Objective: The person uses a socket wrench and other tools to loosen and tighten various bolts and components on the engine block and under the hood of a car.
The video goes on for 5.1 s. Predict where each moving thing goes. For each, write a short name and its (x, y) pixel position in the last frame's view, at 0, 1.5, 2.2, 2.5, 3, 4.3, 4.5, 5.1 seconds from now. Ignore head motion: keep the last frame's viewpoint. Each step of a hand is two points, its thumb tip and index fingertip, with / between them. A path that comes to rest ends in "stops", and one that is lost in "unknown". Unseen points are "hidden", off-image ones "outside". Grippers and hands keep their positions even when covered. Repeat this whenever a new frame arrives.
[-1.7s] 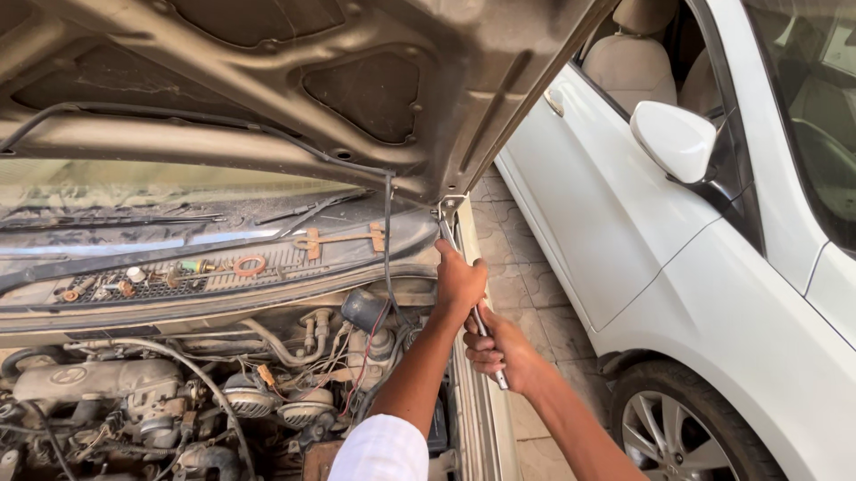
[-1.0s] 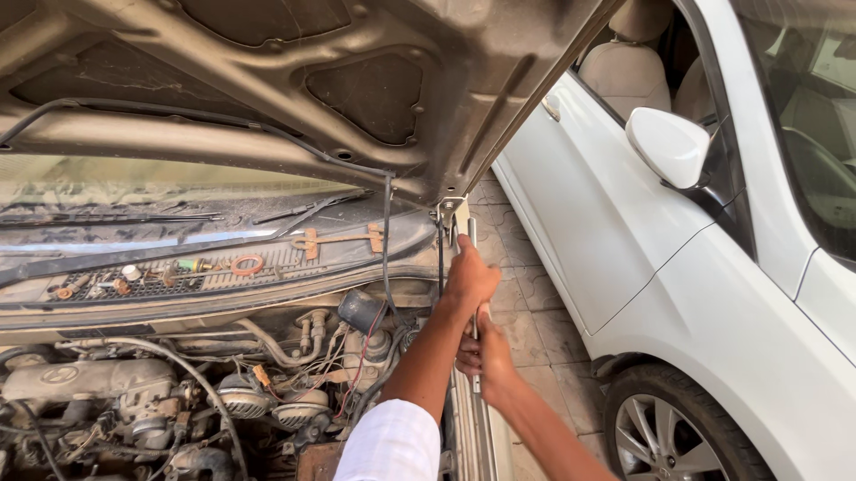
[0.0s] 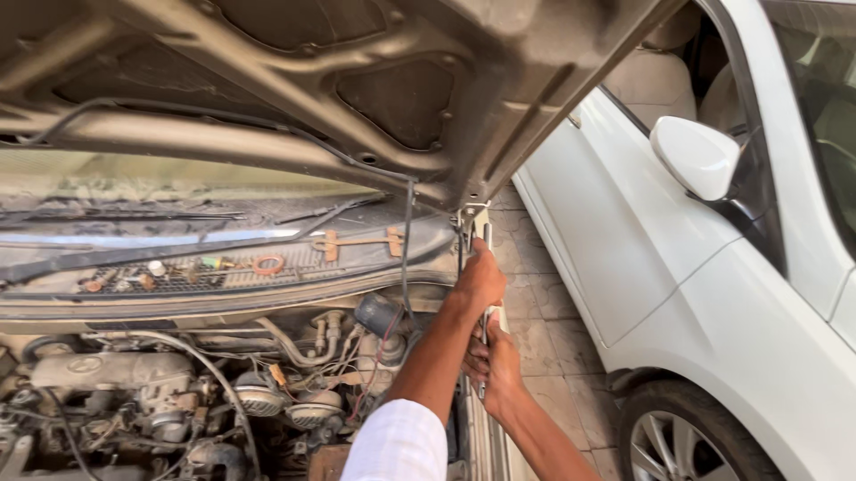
chrome T-handle socket wrench: (484, 305) (509, 310) (533, 337) (439, 423) outside outside outside outside
left hand: (492, 271)/(477, 249) outside/(355, 467) outside (299, 450)/(341, 436) outside outside outside outside
right hand: (497, 312)/(479, 336) (497, 315)/(507, 307) (527, 344)/(514, 330) (432, 438)/(427, 425) outside outside outside outside

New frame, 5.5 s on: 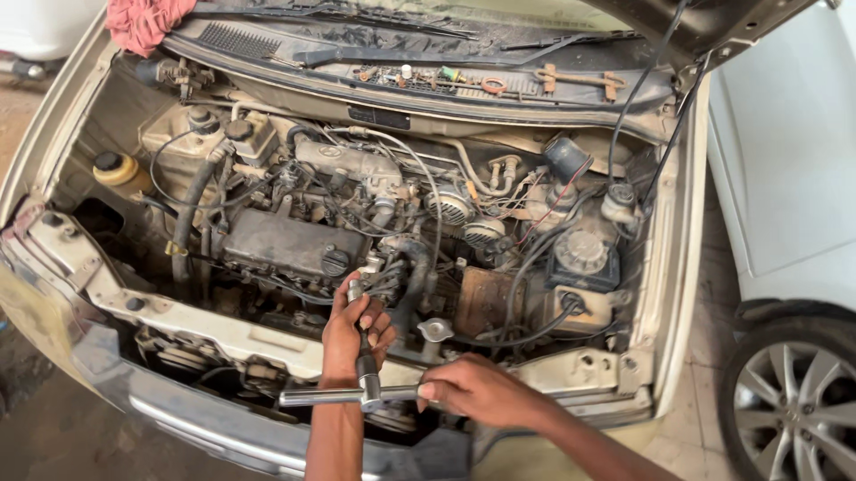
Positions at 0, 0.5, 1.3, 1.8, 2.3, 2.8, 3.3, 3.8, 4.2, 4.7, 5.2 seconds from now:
chrome T-handle socket wrench: (369, 390) (352, 381) (293, 362) (343, 364) (353, 360) (408, 315) (439, 269) (426, 271) (425, 270) (421, 279) (418, 278)
left hand: (364, 295)/(360, 273) (356, 307)/(351, 304) (302, 295)/(300, 290) (344, 302)/(341, 299) (352, 307)/(355, 328) (400, 293)/(409, 295) (348, 303)/(347, 298) (347, 300)/(344, 302) stops
right hand: (422, 392)/(428, 406) (373, 382)/(383, 400) (350, 376)/(367, 386) (354, 358)/(366, 378) (355, 363)/(387, 373) (388, 311)/(393, 298) (428, 275)/(442, 273) (416, 278)/(424, 270) (417, 278)/(423, 267) (411, 285)/(416, 272) (410, 287)/(413, 276)

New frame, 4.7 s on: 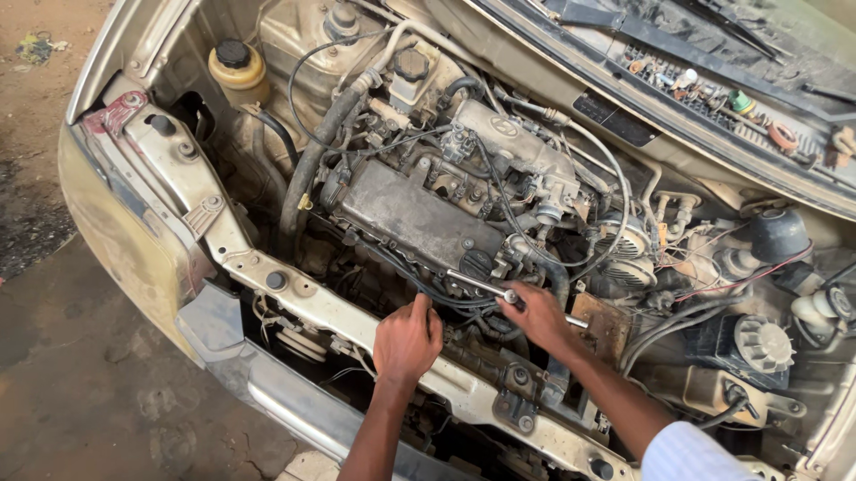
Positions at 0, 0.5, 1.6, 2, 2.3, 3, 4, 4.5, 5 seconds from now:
chrome T-handle socket wrench: (510, 297) (505, 293) (480, 298) (480, 298) (477, 296) stops
left hand: (432, 312)/(424, 310) (431, 310)/(423, 312) (476, 290)/(459, 284) (477, 291)/(459, 281) (485, 303)/(453, 279) (477, 309)/(458, 285) (477, 308)/(452, 293) stops
right hand: (497, 301)/(503, 284) (494, 302)/(496, 286) (522, 315)/(507, 305) (515, 313)/(513, 314) (516, 312)/(512, 309) (500, 310)/(501, 311) stops

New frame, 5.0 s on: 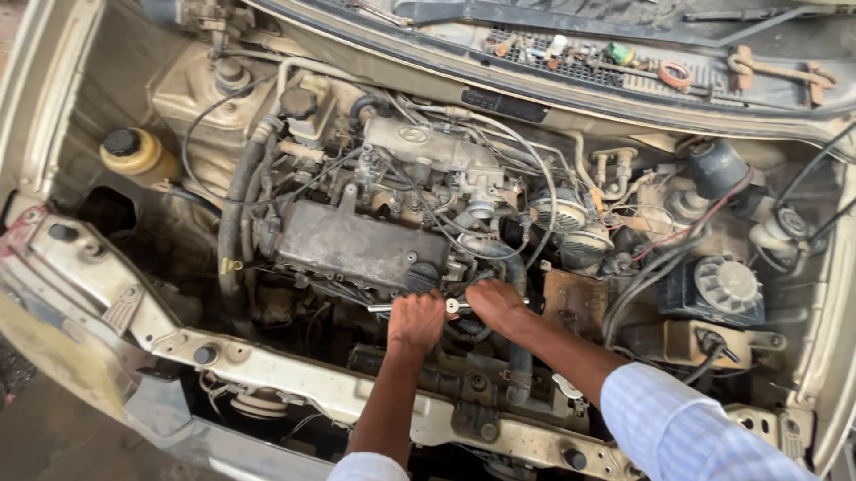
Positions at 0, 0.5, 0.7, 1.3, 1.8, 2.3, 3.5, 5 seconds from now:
left hand: (457, 317)/(430, 307) (451, 320)/(434, 307) (453, 310)/(435, 299) (460, 319)/(440, 308) (459, 316)/(439, 306) (454, 313)/(439, 303) (446, 315)/(433, 306) (439, 310)/(430, 302)
right hand: (482, 305)/(483, 304) (463, 322)/(464, 313) (470, 309)/(463, 297) (482, 299)/(470, 289) (486, 307)/(477, 290) (482, 313)/(481, 313) (485, 302)/(480, 298) (474, 318)/(479, 312)

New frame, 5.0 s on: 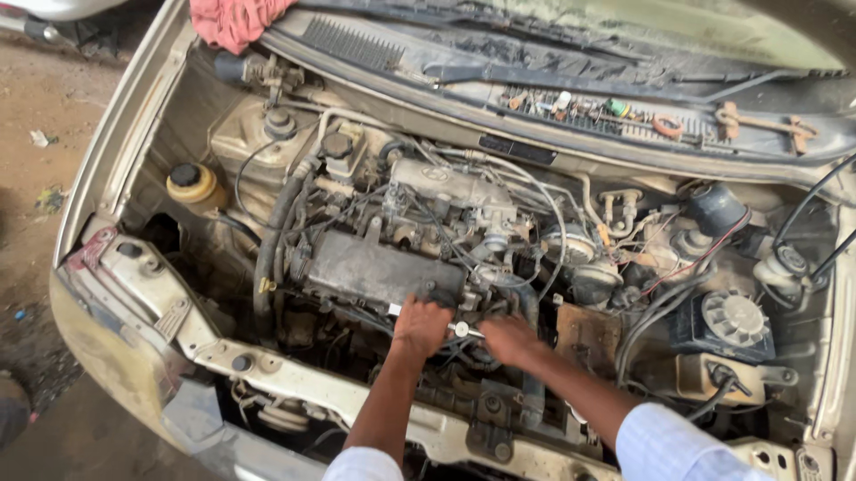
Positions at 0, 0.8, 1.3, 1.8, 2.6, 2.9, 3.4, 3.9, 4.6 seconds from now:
left hand: (449, 335)/(441, 327) (452, 336)/(438, 319) (454, 339)/(440, 312) (456, 315)/(437, 304) (471, 333)/(446, 321) (468, 335)/(442, 309) (461, 338)/(432, 308) stops
right hand: (484, 346)/(489, 341) (496, 326)/(483, 314) (492, 328)/(487, 320) (496, 348)/(480, 333) (497, 333)/(475, 311) (474, 350)/(477, 343) (469, 348)/(467, 349) (487, 335)/(472, 326) (492, 342)/(485, 343)

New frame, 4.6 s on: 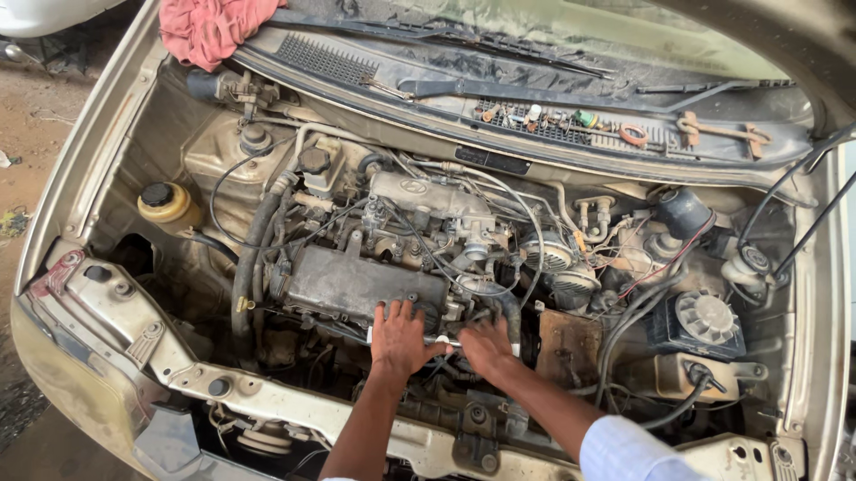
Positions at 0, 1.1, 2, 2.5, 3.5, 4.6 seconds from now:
chrome T-handle socket wrench: (443, 341) (442, 340) (458, 328) (444, 320) (382, 302) (387, 290)
left hand: (450, 350)/(416, 317) (449, 346)/(423, 313) (348, 354)/(341, 340) (351, 354)/(343, 357) (360, 356)/(355, 363) (359, 356)/(356, 362)
right hand: (476, 349)/(469, 350) (478, 354)/(468, 345) (449, 345)/(447, 336) (429, 338)/(430, 326) (382, 313)/(381, 292) (385, 304)/(384, 282)

